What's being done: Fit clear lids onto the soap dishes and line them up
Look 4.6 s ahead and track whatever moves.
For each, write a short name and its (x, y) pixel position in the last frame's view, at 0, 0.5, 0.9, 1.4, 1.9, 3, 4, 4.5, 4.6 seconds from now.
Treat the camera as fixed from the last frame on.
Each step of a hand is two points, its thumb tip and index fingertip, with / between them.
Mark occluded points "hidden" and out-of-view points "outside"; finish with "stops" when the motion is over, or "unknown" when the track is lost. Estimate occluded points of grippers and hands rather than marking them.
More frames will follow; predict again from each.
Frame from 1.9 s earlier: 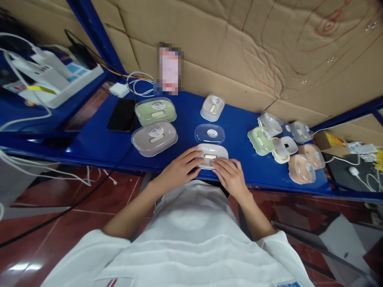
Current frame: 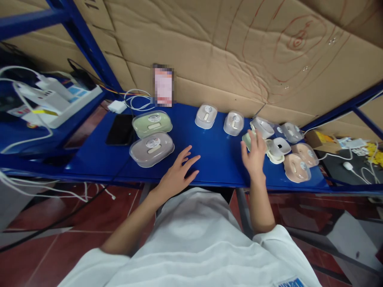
small green lidded soap dish: (249, 140) (243, 129) stops
cream soap dish base: (274, 154) (274, 154) (253, 151) (203, 160) (210, 173) (208, 173) (208, 174) (209, 173) hidden
lavender slotted soap dish tray: (281, 146) (281, 146) (281, 146) (263, 153) (211, 157) (209, 162) (208, 162) (209, 162) (207, 165)
clear lid with sticker: hidden hidden hidden hidden hidden hidden (266, 128) (224, 141) (208, 158)
left hand: (196, 171)/(200, 158) (197, 172)/(200, 162) (197, 173)/(202, 163) (199, 177)/(205, 171) (196, 174)/(207, 165) (197, 174)/(204, 169) (197, 174)/(203, 168) (199, 174)/(203, 160) (200, 175)/(201, 155)
right hand: (241, 143)/(247, 131) (244, 138)/(251, 128) (243, 159)/(243, 152) (251, 160)/(259, 153) (219, 177)/(214, 168) (261, 138)/(269, 131) (262, 126)/(264, 122) (227, 149)/(228, 142) (214, 167)/(212, 160)

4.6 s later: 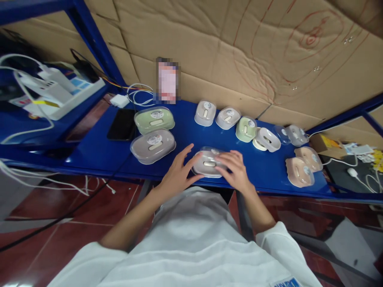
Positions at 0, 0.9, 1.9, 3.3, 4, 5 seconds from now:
lavender slotted soap dish tray: (209, 165) (208, 165) (234, 112) stops
clear lid with sticker: (211, 158) (208, 161) (235, 108) stops
lavender slotted soap dish tray: (267, 140) (267, 140) (265, 160) (201, 152) (211, 154) (214, 156)
cream soap dish base: (259, 145) (259, 145) (259, 145) (259, 145) (226, 165) (217, 168)
clear lid with sticker: (282, 134) (282, 134) (282, 134) (261, 151) (242, 154) (245, 154)
left hand: (201, 174)/(203, 154) (200, 174)/(201, 162) (200, 174)/(206, 164) (194, 164)/(195, 159) (200, 166)/(205, 160) (202, 164)/(205, 160)
right hand: (216, 167)/(214, 160) (210, 179)/(207, 163) (260, 166)/(255, 161) (258, 159)/(259, 151) (217, 172)/(227, 151) (224, 163)/(227, 151)

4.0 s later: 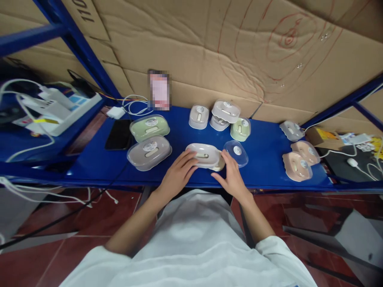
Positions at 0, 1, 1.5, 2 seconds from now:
cream soap dish base: (217, 164) (209, 168) hidden hidden
clear lid with sticker: (236, 153) (239, 152) (206, 156) (206, 156)
left hand: (196, 168)/(200, 162) (198, 166)/(201, 162) (198, 167)/(200, 148) (198, 167)/(198, 149)
right hand: (213, 172)/(220, 151) (220, 164)/(222, 151) (212, 169)/(203, 159) (212, 168)/(201, 159)

